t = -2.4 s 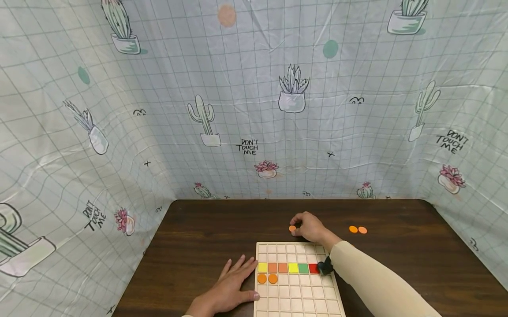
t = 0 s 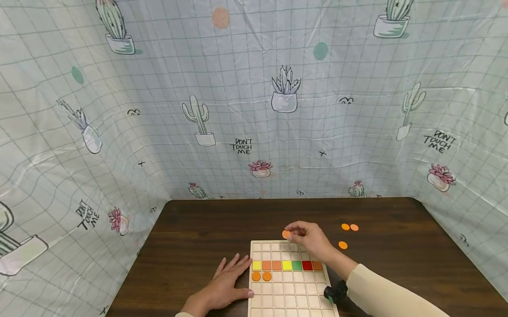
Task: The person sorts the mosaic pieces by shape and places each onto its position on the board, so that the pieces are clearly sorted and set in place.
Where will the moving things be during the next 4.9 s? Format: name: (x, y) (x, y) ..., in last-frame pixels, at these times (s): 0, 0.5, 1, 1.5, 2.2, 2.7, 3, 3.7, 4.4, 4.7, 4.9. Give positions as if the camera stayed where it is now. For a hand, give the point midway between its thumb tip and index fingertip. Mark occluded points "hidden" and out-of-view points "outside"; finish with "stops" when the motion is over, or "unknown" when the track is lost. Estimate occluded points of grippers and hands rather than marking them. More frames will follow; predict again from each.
light orange round mosaic piece: (287, 234) (285, 249) (281, 265) (280, 275) stops
right hand: (287, 233) (285, 247) (282, 263) (281, 273) (279, 274) (277, 275) (277, 274) (277, 274) (277, 271) (287, 260) (295, 252)

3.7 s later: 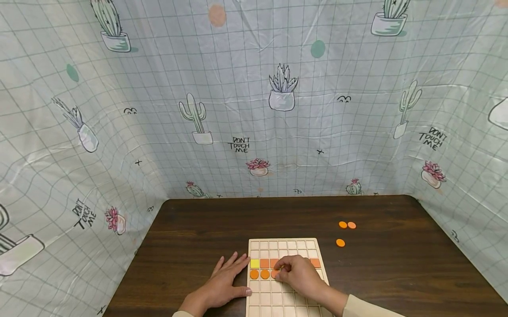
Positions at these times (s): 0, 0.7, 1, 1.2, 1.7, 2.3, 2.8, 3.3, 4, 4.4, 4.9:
right hand: (274, 272) (274, 269) (284, 258) (292, 250) (308, 247) (331, 243) (343, 237) (346, 236) (339, 238) stops

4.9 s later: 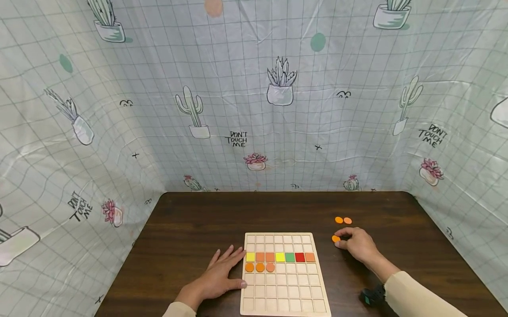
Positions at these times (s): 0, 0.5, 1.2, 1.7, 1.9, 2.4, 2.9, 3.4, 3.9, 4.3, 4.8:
bright orange round mosaic piece: (336, 239) (337, 235) (323, 239) (316, 245) (312, 246) (304, 252) (293, 257) (287, 264) (284, 266) stops
right hand: (336, 237) (336, 234) (323, 237) (315, 241) (313, 243) (304, 249) (294, 255) (288, 262) (285, 265) stops

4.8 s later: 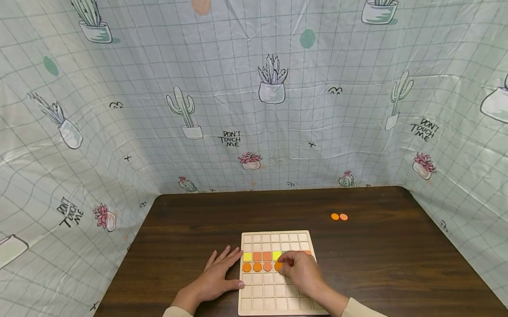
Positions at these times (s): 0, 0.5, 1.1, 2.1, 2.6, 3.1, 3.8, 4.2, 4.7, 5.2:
right hand: (279, 265) (279, 265) (281, 263) (292, 249) (319, 227) (334, 214) (342, 212) (342, 214) stops

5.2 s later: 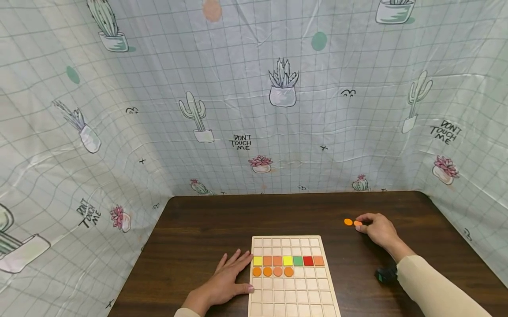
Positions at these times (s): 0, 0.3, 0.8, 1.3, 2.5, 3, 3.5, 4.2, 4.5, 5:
light orange round mosaic piece: (358, 224) (359, 222) (357, 221) (349, 223) (331, 244) (324, 251) (316, 256) (306, 262) (303, 266) (301, 269)
right hand: (356, 222) (357, 221) (355, 221) (347, 222) (331, 241) (323, 248) (316, 253) (305, 258) (303, 264) (301, 267)

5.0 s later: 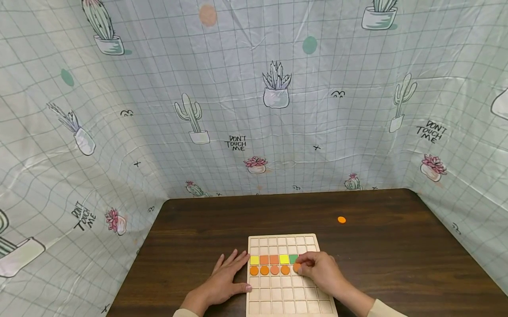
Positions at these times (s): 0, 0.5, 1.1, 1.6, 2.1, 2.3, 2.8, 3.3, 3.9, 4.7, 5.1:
right hand: (298, 265) (296, 266) (297, 265) (297, 265) (300, 261) (302, 259) (311, 248) (325, 231) (343, 218) (342, 220) (338, 219)

